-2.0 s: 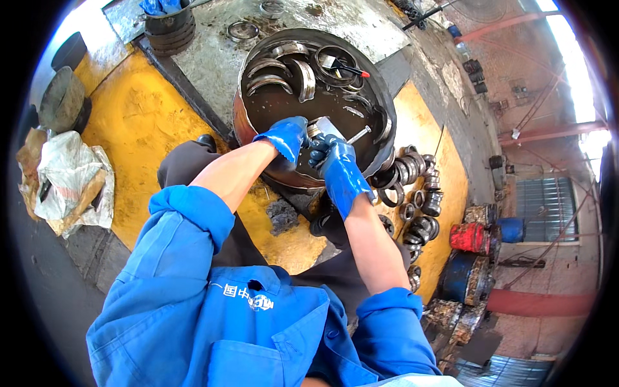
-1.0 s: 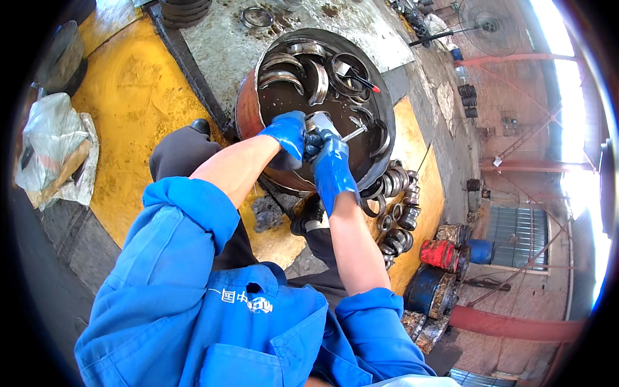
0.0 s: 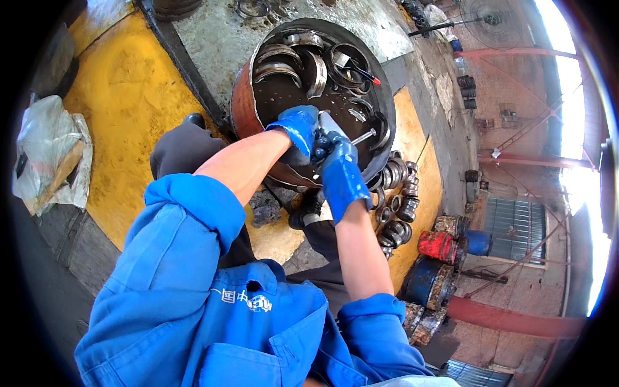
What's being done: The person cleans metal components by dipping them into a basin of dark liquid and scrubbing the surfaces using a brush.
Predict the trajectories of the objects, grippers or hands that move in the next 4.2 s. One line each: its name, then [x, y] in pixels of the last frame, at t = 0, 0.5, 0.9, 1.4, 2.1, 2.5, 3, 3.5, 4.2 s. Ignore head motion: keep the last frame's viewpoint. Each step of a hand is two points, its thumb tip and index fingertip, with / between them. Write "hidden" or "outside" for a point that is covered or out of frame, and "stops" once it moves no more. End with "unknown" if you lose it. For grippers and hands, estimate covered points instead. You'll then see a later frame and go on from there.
grooved metal half-ring: [322, 115] [323, 125] [324, 124] [317, 118] [316, 122] [317, 122] [320, 113] [312, 101] [314, 103]
metal scraper blade and long bolt: [337, 131] [347, 130] [347, 129] [340, 122] [338, 125] [338, 124] [326, 133] [322, 118] [349, 152]
left hand: [309, 139]/[308, 127] [311, 142]/[309, 134] [310, 144]/[308, 135] [304, 135]/[300, 124] [303, 136]/[305, 124] [305, 131]/[304, 125] [308, 133]/[307, 125] [304, 124]/[300, 117] [292, 118]/[287, 109]
right hand: [331, 128]/[325, 129] [340, 131]/[331, 133] [339, 132]/[331, 134] [330, 124]/[317, 130] [332, 127]/[317, 137] [334, 130]/[317, 137] [323, 134]/[314, 141] [318, 123]/[313, 128] [351, 158]/[347, 159]

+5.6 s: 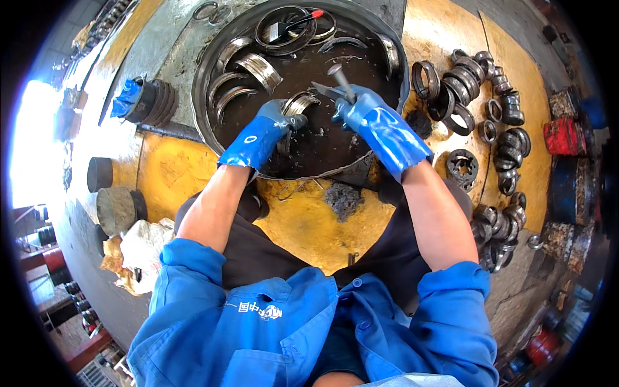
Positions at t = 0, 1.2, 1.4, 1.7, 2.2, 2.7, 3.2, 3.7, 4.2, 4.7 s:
grooved metal half-ring: [298, 104] [304, 111] [298, 109] [294, 111] [297, 119] [301, 113] [300, 118] [303, 112] [304, 103] [306, 112]
metal scraper blade and long bolt: [338, 90] [303, 157] [301, 142] [312, 111] [324, 107] [327, 102] [321, 112] [329, 101] [312, 115] [328, 103]
left hand: [305, 122]/[301, 113] [307, 131]/[306, 120] [305, 130]/[304, 119] [302, 132]/[302, 121] [308, 130]/[309, 121] [304, 132]/[308, 124] [305, 135]/[310, 131] [316, 124]/[316, 131] [306, 117]/[309, 121] [318, 117]/[320, 118]
right hand: [338, 104]/[335, 98] [318, 127]/[316, 126] [324, 124]/[319, 117] [323, 118]/[314, 110] [317, 108]/[308, 123] [319, 111]/[312, 121] [312, 120]/[307, 127] [319, 109]/[310, 120] [303, 121]/[297, 121] [321, 114]/[314, 113]

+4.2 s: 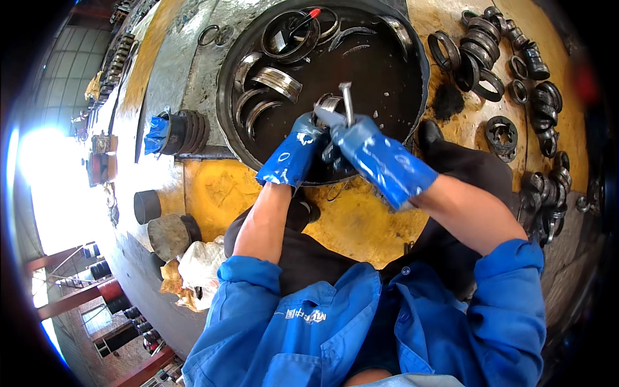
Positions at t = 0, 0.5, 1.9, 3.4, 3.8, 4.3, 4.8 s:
grooved metal half-ring: [327, 105] [333, 113] [320, 117] [311, 117] [311, 115] [314, 113] [314, 110]
metal scraper blade and long bolt: [339, 115] [351, 100] [339, 109] [326, 104] [324, 111] [333, 96] [312, 123]
left hand: [332, 119]/[337, 122] [346, 116]/[348, 116] [332, 130]/[334, 122] [327, 128]/[323, 118] [323, 126]/[319, 121] [325, 128]/[326, 128] [320, 133]/[318, 131]
right hand: [330, 124]/[325, 125] [347, 113]/[340, 113] [335, 119]/[332, 131] [326, 120]/[321, 118] [321, 123]/[320, 126] [328, 107]/[326, 110] [323, 127]/[312, 122]

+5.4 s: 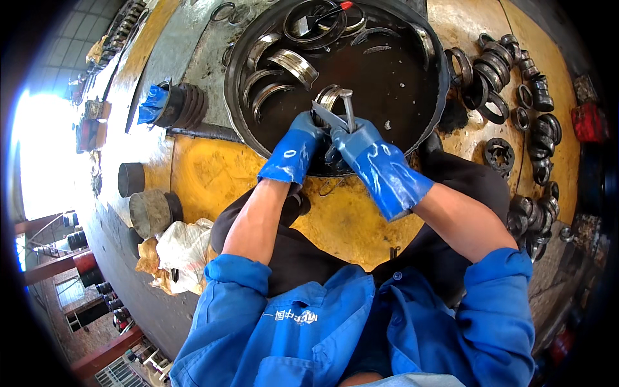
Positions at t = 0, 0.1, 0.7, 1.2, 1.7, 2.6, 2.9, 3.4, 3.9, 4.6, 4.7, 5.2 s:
grooved metal half-ring: [327, 100] [336, 105] [332, 107] [320, 109] [324, 99] [331, 98] [341, 105] [356, 107] [363, 109] [328, 106] [324, 97] [327, 90]
metal scraper blade and long bolt: [339, 117] [358, 101] [360, 91] [342, 102] [341, 109] [351, 115] [360, 111] [373, 119] [382, 115] [329, 90] [337, 81] [379, 87]
left hand: [338, 125]/[325, 119] [350, 119]/[337, 113] [347, 127]/[336, 118] [325, 126]/[318, 119] [335, 126]/[327, 120] [343, 131]/[336, 123] [351, 133]/[344, 122] [365, 134]/[364, 125] [374, 131]/[377, 123] [344, 116]/[344, 111] [338, 112]/[338, 108] [325, 113]/[317, 112]
right hand: [330, 132]/[330, 134] [351, 111]/[344, 104] [349, 103]/[345, 113] [336, 113]/[330, 122] [336, 120]/[330, 110] [344, 120]/[344, 125] [351, 120]/[348, 127] [364, 130]/[358, 130] [370, 128]/[364, 130] [334, 109]/[330, 106] [341, 97]/[340, 92] [377, 98]/[375, 94]

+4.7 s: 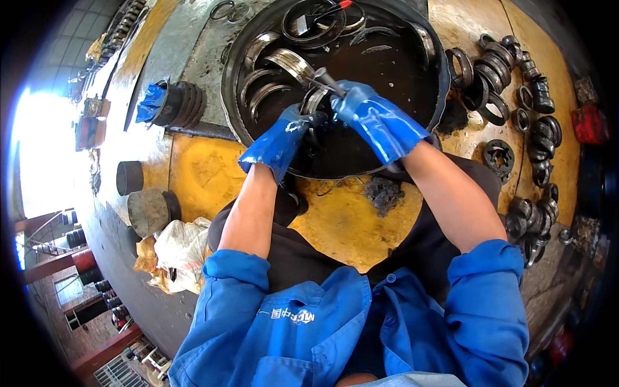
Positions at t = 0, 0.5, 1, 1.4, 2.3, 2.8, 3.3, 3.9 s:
grooved metal half-ring: [313, 101] [319, 92] [317, 94] [327, 99] [339, 103] [341, 107] [344, 108] [337, 108]
metal scraper blade and long bolt: [327, 83] [370, 88] [373, 88] [360, 118] [346, 124] [360, 115] [379, 97] [360, 109]
left hand: [328, 115]/[329, 111] [317, 115]/[310, 114] [320, 114]/[308, 110] [328, 116]/[315, 102] [338, 126]/[329, 104] [344, 128]/[331, 106] [347, 128]/[335, 107] [340, 128]/[329, 105]
right hand: [331, 100]/[330, 95] [368, 100]/[365, 96] [377, 103]/[373, 97] [389, 118]/[368, 102] [369, 119]/[345, 113] [380, 103]/[362, 103] [402, 96]/[388, 93] [389, 107]/[373, 103]

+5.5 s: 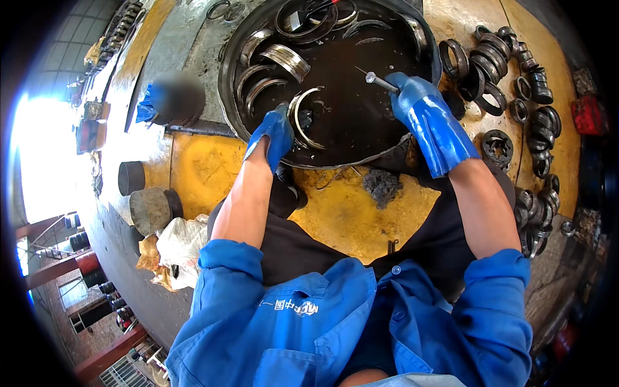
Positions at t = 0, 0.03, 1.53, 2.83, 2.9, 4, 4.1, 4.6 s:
grooved metal half-ring: [295, 116] [295, 117] [336, 110] [331, 95] [333, 94] [345, 107] stops
metal scraper blade and long bolt: [380, 81] [378, 81] [358, 84] [335, 115] [332, 112] [345, 135] [351, 144] [344, 121]
left hand: [282, 108]/[291, 103] [279, 110]/[286, 102] [324, 94]/[344, 93] [318, 95]/[343, 96] [322, 95]/[347, 97] [344, 81]/[361, 88] [341, 82]/[356, 89] [335, 86]/[353, 90]
right hand: [395, 91]/[391, 83] [395, 92]/[390, 84] [352, 92]/[350, 98] [343, 137]/[341, 127] [345, 128]/[343, 119] [358, 111]/[361, 104] [353, 112]/[361, 107] [330, 98]/[352, 93]

